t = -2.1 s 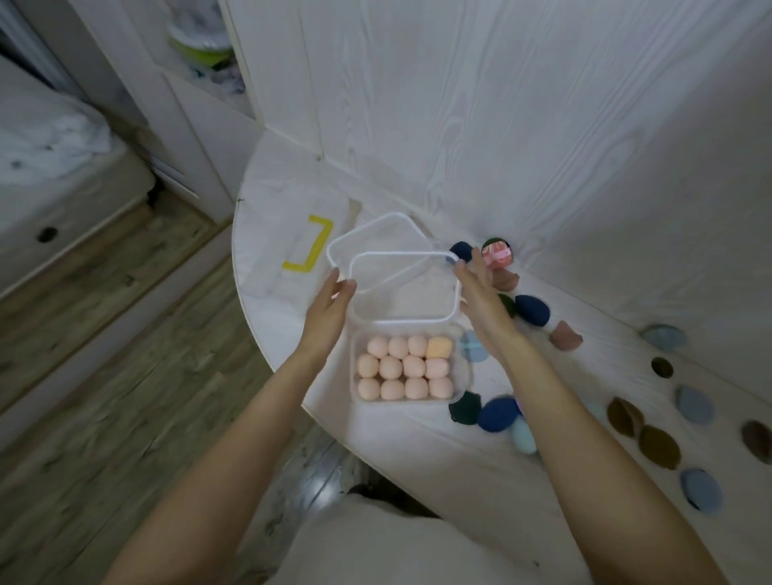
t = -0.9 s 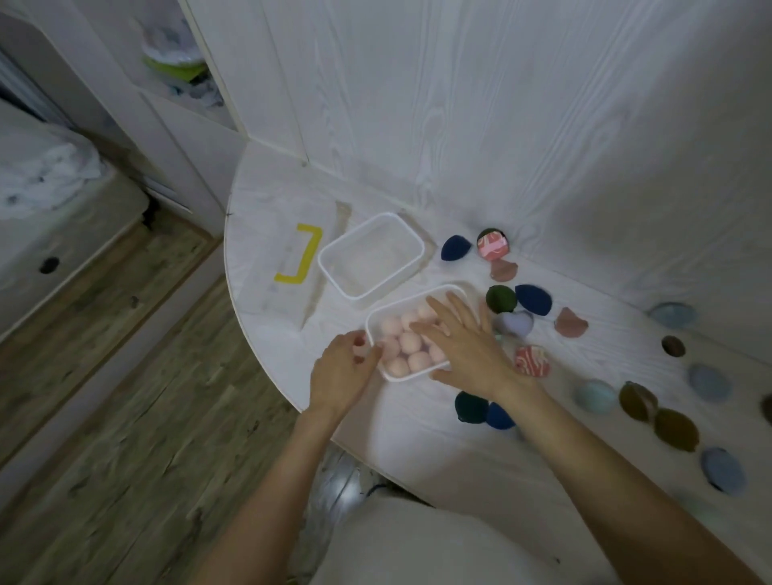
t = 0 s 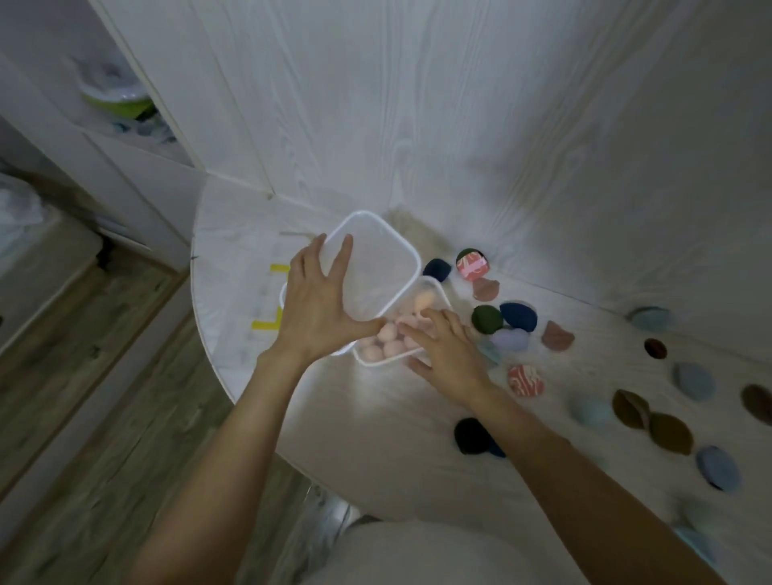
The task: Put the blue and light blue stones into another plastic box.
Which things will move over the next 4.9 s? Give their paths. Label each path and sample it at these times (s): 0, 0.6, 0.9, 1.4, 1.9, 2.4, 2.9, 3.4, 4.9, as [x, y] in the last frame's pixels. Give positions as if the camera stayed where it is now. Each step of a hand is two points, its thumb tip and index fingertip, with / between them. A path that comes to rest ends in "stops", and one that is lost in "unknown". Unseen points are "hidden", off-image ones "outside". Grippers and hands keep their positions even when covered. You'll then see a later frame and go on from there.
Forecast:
clear box of pink sponges: [402, 326] [385, 325] stops
white-rimmed clear lid: [403, 321] [382, 315] stops
white-rimmed clear lid: [356, 277] [403, 440] [388, 428] [387, 421] [399, 371] [385, 345] [392, 347] stops
clear plastic box: [359, 287] [406, 448] [391, 435] [391, 427] [389, 426] [401, 424] [401, 421] [408, 418] [453, 433]
mint green egg sponge: [598, 483] [598, 483] [598, 483] [598, 483] [598, 483] [598, 483] [598, 483] [598, 483] [654, 475]
mint green egg sponge: [700, 515] [700, 515] [700, 515] [700, 515] [700, 515] [700, 515] [700, 515] [700, 515] [661, 468]
left hand: [386, 320]/[343, 237] [402, 489]/[406, 411] [350, 460]/[319, 462] [357, 447]/[344, 464] [330, 441]/[329, 436] [382, 462]/[330, 412] [397, 465]/[338, 410] [396, 440]/[373, 400] [645, 485]/[641, 453]
right hand: [408, 357]/[401, 325] [423, 480]/[409, 417] [437, 483]/[410, 430] [423, 472]/[407, 426] [431, 348]/[430, 346] [416, 316]/[422, 287] [442, 410]/[441, 373] [455, 413]/[447, 379] [665, 483]/[667, 450]

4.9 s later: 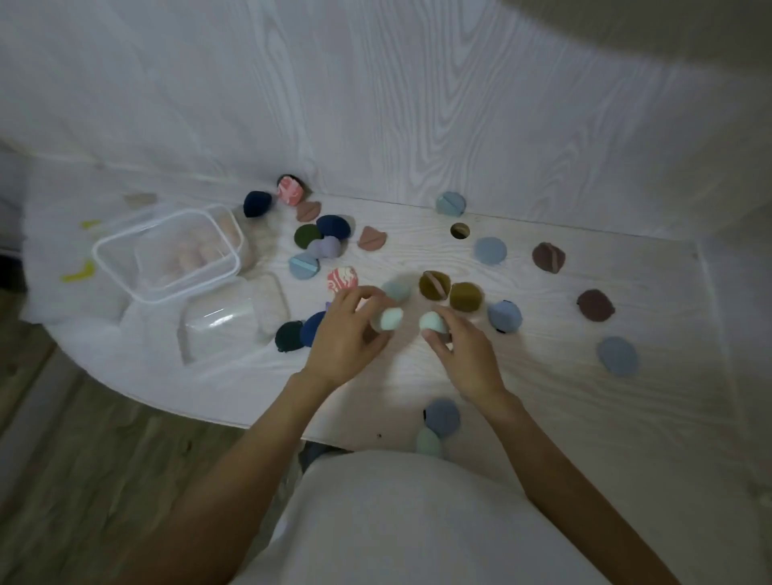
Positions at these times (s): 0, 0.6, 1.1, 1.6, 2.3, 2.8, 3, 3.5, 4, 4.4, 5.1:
mint green egg sponge: [390, 318] [177, 350] [220, 366] [215, 367] [226, 364] hidden hidden hidden hidden hidden hidden
mint green egg sponge: [432, 322] [213, 336] [267, 322] [237, 328] [235, 349] [260, 345] stops
pale mint egg sponge: [352, 337] [352, 337] [352, 337] [352, 337] [352, 337] [359, 334] [367, 331] [298, 265] [259, 322] [260, 333] [260, 333]
light blue egg sponge: [396, 291] [396, 291] [396, 291] [396, 291] [396, 291] [396, 291] [396, 291] [396, 291] [396, 291] [396, 291] [287, 298]
brown puff with blue ribbon: [372, 335] [372, 335] [372, 335] [372, 335] [372, 335] [362, 297] [359, 281] [348, 239] [328, 271] stops
left hand: [393, 331]/[391, 307] [169, 365]/[184, 338] [225, 388]/[215, 358] [231, 386]/[222, 361] [237, 381]/[224, 343] [249, 377]/[244, 345] [247, 385]/[239, 358] [256, 360]/[251, 327] [261, 354]/[242, 317] [262, 350]/[257, 315] [259, 354]/[257, 316]
right hand: [424, 330]/[433, 305] [210, 349]/[199, 327] [266, 333]/[250, 312] [232, 333]/[231, 318] [230, 338]/[228, 321] [341, 346]/[351, 326] [358, 339]/[364, 321] [286, 280]/[297, 254] [261, 311]/[258, 302] [273, 307]/[270, 300] [271, 305]/[270, 283]

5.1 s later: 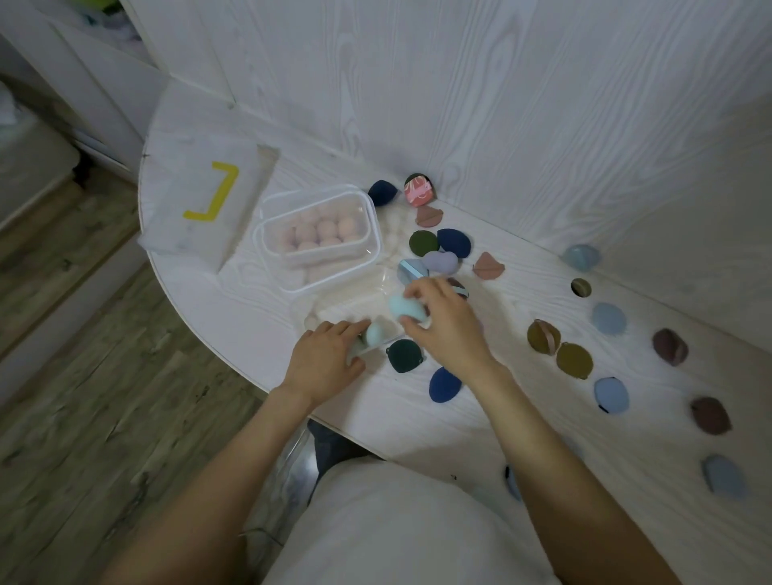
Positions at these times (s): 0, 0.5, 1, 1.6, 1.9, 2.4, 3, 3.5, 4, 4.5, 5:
mint green egg sponge: [358, 344] [355, 348] hidden hidden hidden hidden hidden hidden [349, 322] stops
pale mint egg sponge: [375, 333] [375, 333] [374, 339] [380, 333] [378, 333] [379, 334] [371, 332] [378, 320] [371, 316] stops
light blue egg sponge: [408, 308] [385, 326] [389, 334] [395, 327] [396, 312] stops
navy blue egg sponge: [445, 385] [445, 385] [445, 385] [445, 385] [445, 385] [431, 297] [381, 311] [377, 292] stops
navy blue egg sponge: [454, 244] [454, 244] [454, 244] [454, 244] [454, 244] [454, 244] [454, 244] [452, 238] [385, 258] [361, 303] [349, 297]
purple powder puff: [444, 344] [444, 344] [444, 344] [444, 344] [457, 325] [467, 327] stops
left hand: [360, 354]/[366, 314] [359, 356]/[365, 311] [344, 355]/[371, 323] [347, 353]/[374, 323] [344, 353]/[372, 322] [352, 358]/[372, 324] [354, 359]/[375, 326] [356, 348]/[377, 313] [351, 353]/[357, 327] [350, 351]/[353, 322] [346, 348]/[346, 324]
right hand: [401, 314]/[406, 292] [382, 319]/[387, 319] [381, 319]/[394, 319] [396, 323]/[393, 310] [447, 337]/[465, 326] [433, 309]/[432, 281] [370, 302]/[384, 298] [448, 236]/[454, 222] [390, 261]/[393, 244] [364, 306]/[356, 297] [420, 210]/[410, 197]

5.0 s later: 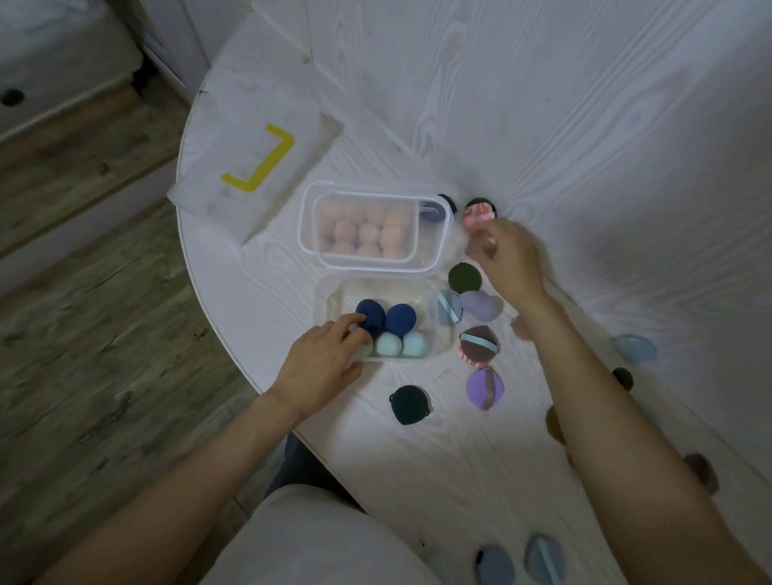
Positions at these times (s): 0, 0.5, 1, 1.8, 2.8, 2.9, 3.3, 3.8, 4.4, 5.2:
mint green egg sponge: hidden hidden hidden hidden hidden hidden [450, 575] [543, 570] [575, 483] [398, 293]
navy blue egg sponge: [438, 207] [464, 218] [341, 290] [342, 314] [347, 321] stops
lavender gourd-shaped sponge: [481, 304] [481, 304] [481, 304] [481, 304] [481, 304] [481, 304] [481, 304] [481, 304] [490, 311] [317, 289]
left hand: [352, 372]/[359, 348] [354, 362]/[361, 339] [352, 365]/[360, 333] [345, 368]/[346, 337] [403, 391]/[416, 369] [419, 423]/[434, 397] [408, 426]/[427, 403] [498, 466]/[519, 457] [484, 319]/[498, 295] [326, 296]/[316, 277]
right hand: [476, 246]/[470, 228] [454, 229]/[467, 205] [350, 303]/[349, 278] [361, 323]/[346, 297] [463, 371]/[463, 346] [496, 418]/[496, 396] [489, 542]/[496, 538] [527, 555]/[544, 546] [561, 477]/[582, 466] [397, 305]/[406, 288]

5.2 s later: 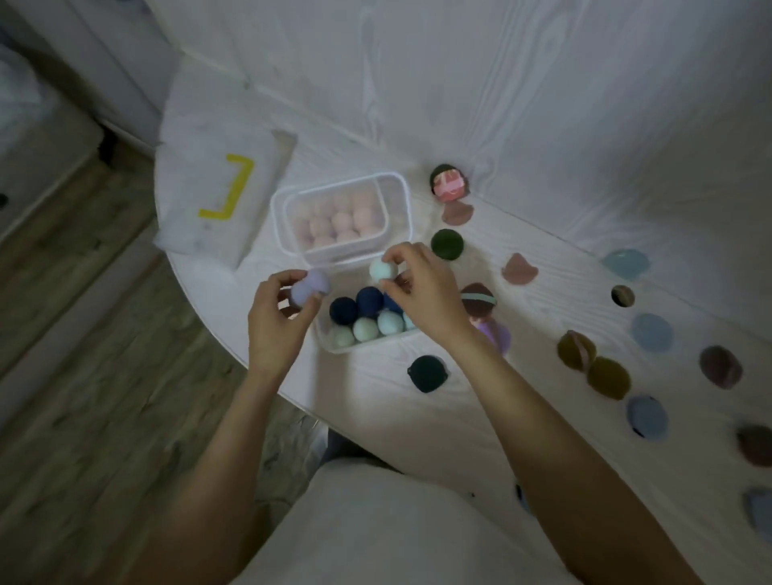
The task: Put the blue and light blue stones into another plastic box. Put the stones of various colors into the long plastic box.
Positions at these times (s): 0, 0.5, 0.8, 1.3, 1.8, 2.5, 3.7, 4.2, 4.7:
white-rimmed clear lid: [346, 220] [346, 220] [346, 220] [346, 220] [346, 220] [365, 307] [324, 186] [335, 134] [335, 134]
clear plastic box: [368, 309] [368, 309] [368, 309] [368, 309] [368, 309] [367, 316] [330, 203] [337, 152] [337, 152]
long clear box with yellow handle: [217, 192] [217, 192] [217, 192] [217, 192] [217, 192] [217, 192] [217, 192] [217, 192] [250, 254]
mint green egg sponge: [341, 337] [341, 337] [341, 337] [341, 337] [341, 337] [335, 337] [290, 227] [291, 166] [291, 166]
mint green egg sponge: [365, 329] [365, 329] [365, 329] [365, 329] [365, 329] [359, 334] [321, 222] [325, 167] [325, 167]
pale mint egg sponge: [390, 322] [390, 322] [390, 322] [390, 322] [390, 322] [382, 332] [348, 216] [352, 166] [352, 166]
light blue egg sponge: [410, 320] [410, 320] [410, 320] [410, 320] [410, 320] hidden [373, 205] [377, 162] [377, 162]
mint green egg sponge: [382, 270] [380, 282] [383, 284] [383, 284] [383, 283] [385, 290] [339, 175] [354, 127] [354, 127]
navy blue egg sponge: [393, 302] [393, 302] [393, 302] [393, 302] [393, 302] [396, 312] [356, 193] [366, 148] [366, 148]
navy blue egg sponge: [369, 302] [369, 302] [369, 302] [369, 302] [369, 302] [369, 313] [329, 202] [338, 151] [338, 151]
navy blue egg sponge: [344, 311] [344, 311] [344, 311] [344, 311] [344, 311] [341, 313] [300, 209] [309, 152] [309, 152]
lavender gourd-shaped sponge: [309, 287] [330, 288] [353, 286] [351, 287] [349, 289] [351, 293] [306, 183] [319, 129] [319, 129]
left hand: [318, 291]/[305, 277] [335, 298]/[324, 274] [349, 291]/[350, 273] [353, 294]/[353, 300] [342, 287]/[344, 266] [340, 325]/[315, 285] [276, 213]/[267, 200] [246, 189]/[237, 166] [257, 284]/[201, 254]
right hand: [385, 281]/[389, 263] [393, 276]/[391, 282] [392, 281]/[387, 285] [390, 282]/[390, 286] [392, 272]/[395, 268] [394, 329]/[401, 304] [343, 206]/[353, 172] [374, 213]/[383, 188] [286, 285]/[283, 273]

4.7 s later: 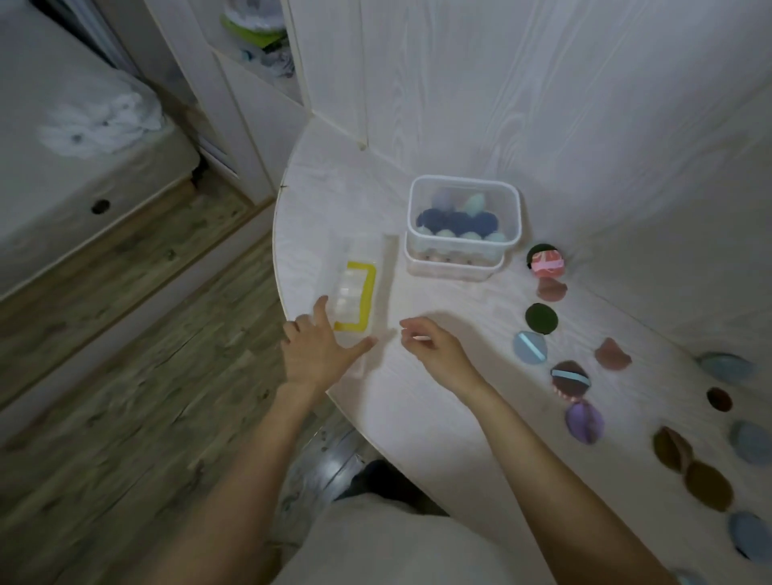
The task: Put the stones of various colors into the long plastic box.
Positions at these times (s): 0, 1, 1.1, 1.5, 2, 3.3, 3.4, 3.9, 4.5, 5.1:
long clear box with yellow handle: [352, 299] [428, 353] [428, 361] [425, 360] [437, 342] [436, 332] stops
dark teal powder puff: [517, 447] [517, 447] [517, 447] [517, 447] [517, 447] [579, 425] [580, 429] [558, 399] [450, 353] [396, 341]
round green powder puff: [540, 318] [540, 318] [540, 318] [540, 318] [540, 318] [556, 347] [557, 349] [498, 343] [362, 333] [361, 358]
left hand: [372, 333]/[322, 296] [371, 340]/[377, 354] [362, 340]/[364, 353] [386, 375]/[371, 340] [394, 384]/[380, 380] [551, 330]/[552, 320] [554, 338]/[554, 323] [484, 341]/[487, 334] [352, 320]/[363, 321] [341, 349]/[362, 351]
right hand: [401, 339]/[397, 326] [456, 421]/[467, 372] [453, 396]/[462, 359] [482, 294]/[474, 284] [498, 377]/[500, 352] [577, 426]/[579, 409] [583, 427]/[585, 406] [566, 404]/[567, 387] [459, 358]/[461, 346] [401, 344]/[408, 332]

